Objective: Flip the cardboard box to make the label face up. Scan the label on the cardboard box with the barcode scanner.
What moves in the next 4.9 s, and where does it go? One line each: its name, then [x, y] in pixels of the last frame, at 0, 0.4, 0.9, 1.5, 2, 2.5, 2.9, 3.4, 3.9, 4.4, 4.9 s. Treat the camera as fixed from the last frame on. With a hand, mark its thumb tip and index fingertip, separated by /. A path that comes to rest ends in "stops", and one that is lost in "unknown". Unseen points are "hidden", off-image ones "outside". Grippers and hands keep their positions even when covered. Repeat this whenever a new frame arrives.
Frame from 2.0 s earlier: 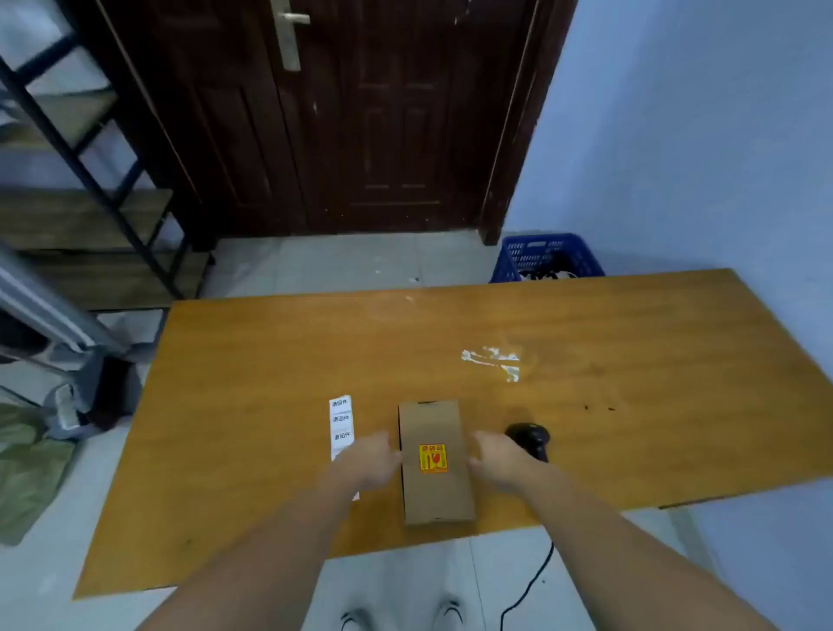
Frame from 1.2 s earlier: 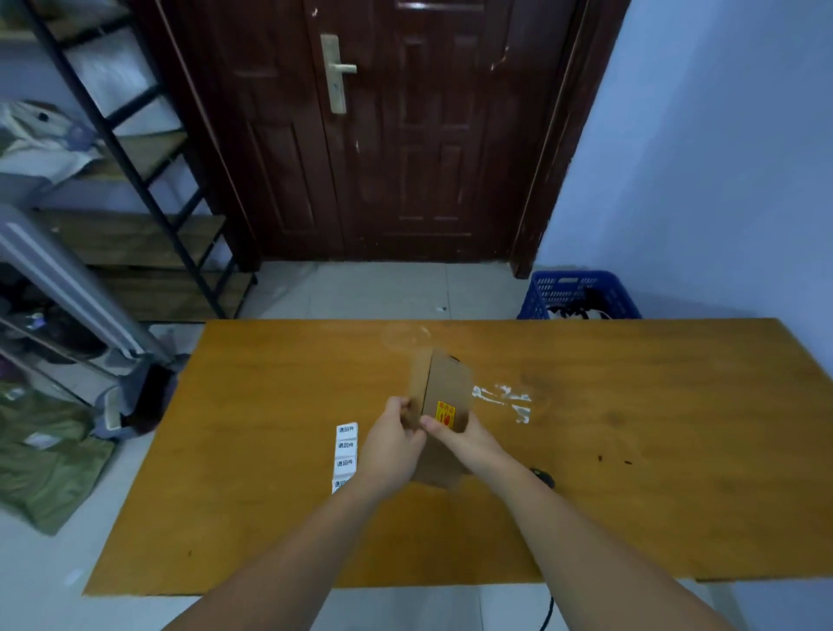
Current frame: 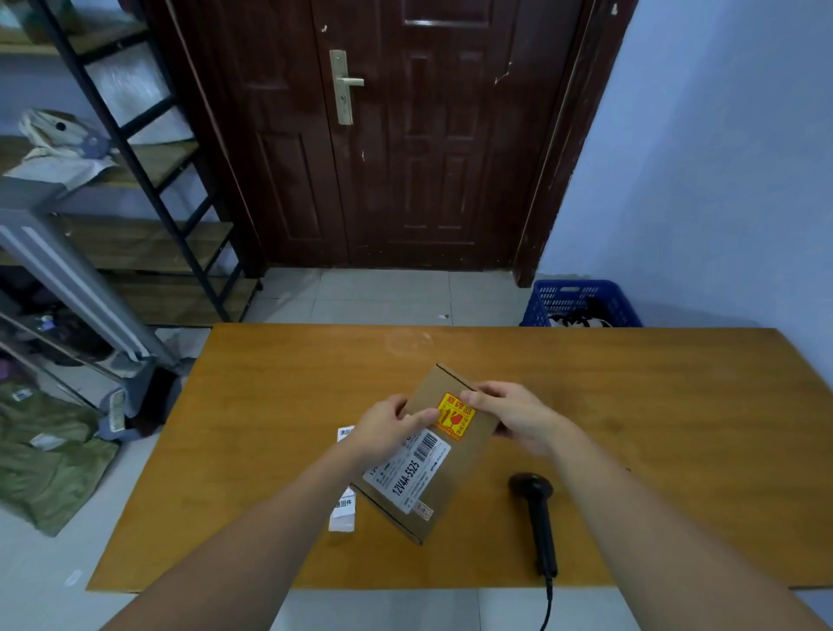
brown cardboard box: [424, 451] [449, 430] [443, 496] [437, 503] stops
black barcode scanner: [538, 517] [538, 517] [538, 517] [538, 517] [529, 506] [488, 507] [458, 529] [466, 526] [548, 506] [546, 518] [547, 518]
left hand: [439, 413]/[421, 409] [406, 413]/[387, 425] [407, 495]/[394, 480] [396, 497]/[383, 483] [382, 517]/[367, 511] [373, 523]/[359, 516] [369, 526]/[357, 513] [371, 526]/[358, 512] [370, 524]/[358, 511] [373, 531]/[359, 519] [347, 534]/[334, 526]
right hand: [457, 396]/[463, 388] [497, 412]/[497, 416] [489, 497]/[487, 498] [509, 489]/[509, 486] [524, 515]/[535, 520] [476, 512]/[481, 516] [451, 533]/[463, 546] [457, 533]/[467, 547] [532, 512]/[542, 526] [533, 525]/[546, 537] [511, 477]/[544, 453]

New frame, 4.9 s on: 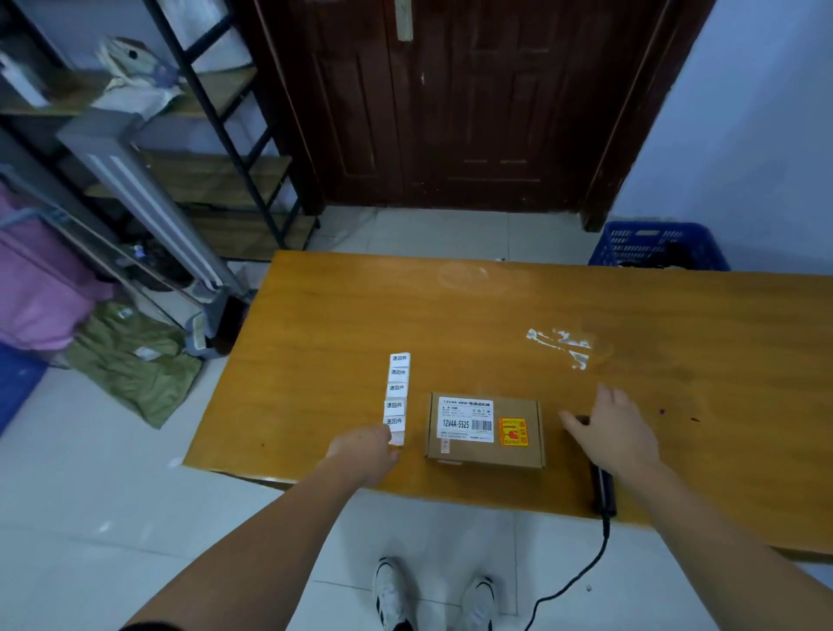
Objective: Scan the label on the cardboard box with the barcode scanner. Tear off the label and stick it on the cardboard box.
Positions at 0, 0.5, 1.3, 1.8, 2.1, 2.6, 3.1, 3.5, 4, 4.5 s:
small white sticker label: [397, 438] [397, 438] [391, 422] [399, 398] [439, 386] [495, 410] [506, 407] stops
left hand: [397, 446]/[384, 439] [377, 432]/[372, 423] [386, 436]/[389, 402] [382, 399]/[381, 389] [430, 384]/[427, 405] [487, 409]/[481, 419] [504, 405]/[495, 417] [503, 399]/[495, 417] [497, 402]/[485, 416] [498, 397]/[483, 414]
right hand: [564, 411]/[602, 392] [398, 435]/[398, 424] [401, 423]/[398, 414] [404, 399]/[407, 402] [445, 398]/[447, 399] [502, 413]/[504, 418] [510, 407]/[512, 415] [511, 400]/[515, 402] [510, 399]/[516, 404] [514, 396]/[525, 392]

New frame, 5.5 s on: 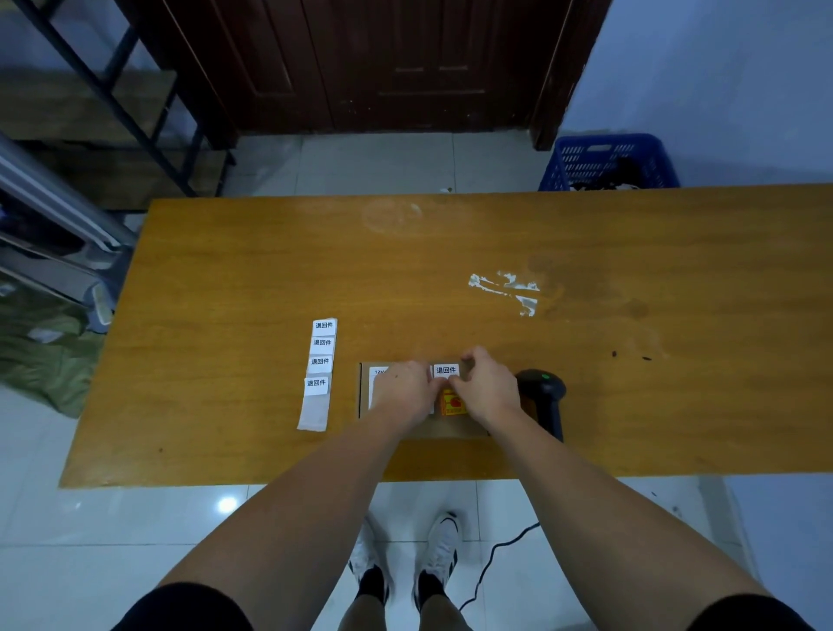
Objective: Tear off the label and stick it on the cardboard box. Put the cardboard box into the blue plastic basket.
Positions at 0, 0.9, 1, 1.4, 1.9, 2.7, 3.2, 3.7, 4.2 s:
brown cardboard box: [429, 406] [421, 398] [421, 399] [386, 301] outside hidden hidden hidden outside
small white sticker label: [446, 371] [445, 373] [445, 373] [416, 256] outside hidden hidden hidden outside
left hand: [445, 374]/[428, 389] [389, 396]/[352, 402] [390, 396]/[352, 401] [332, 287]/[303, 311] outside unknown
right hand: [450, 374]/[464, 353] [454, 395]/[479, 391] [454, 395]/[480, 391] [431, 286]/[459, 281] outside unknown

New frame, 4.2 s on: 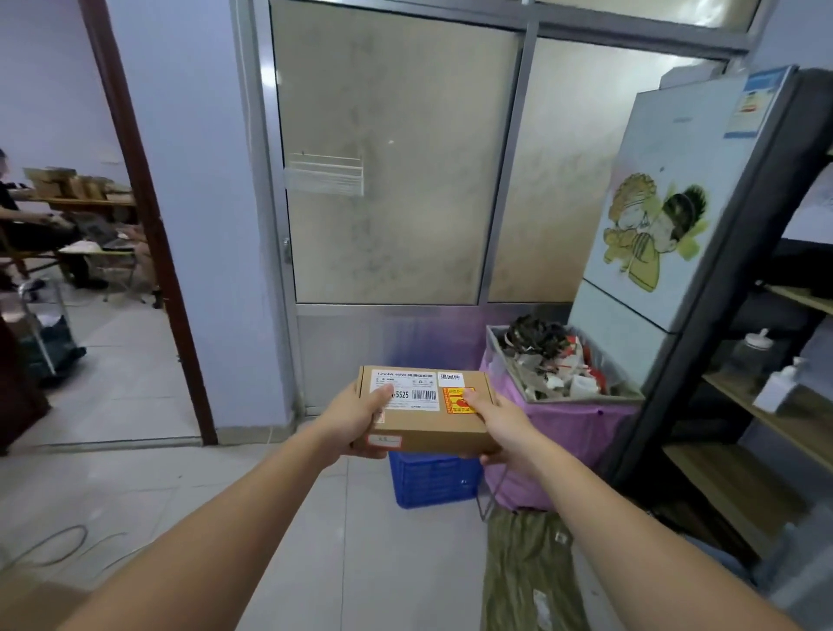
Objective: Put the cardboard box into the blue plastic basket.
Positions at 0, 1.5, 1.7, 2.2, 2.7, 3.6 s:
brown cardboard box: [426, 409] [406, 275] [410, 276] [438, 287] [455, 314] [434, 425]
small white sticker label: [450, 377] [417, 264] [421, 267] [450, 282] [467, 314] [442, 428]
left hand: [392, 380]/[391, 388] [393, 265]/[390, 269] [399, 265]/[397, 269] [431, 275]/[426, 282] [452, 305]/[450, 311] [430, 416]/[430, 416]
right hand: [462, 388]/[461, 395] [421, 268]/[423, 271] [425, 270]/[427, 274] [451, 283]/[456, 290] [463, 317]/[470, 322] [435, 433]/[442, 440]

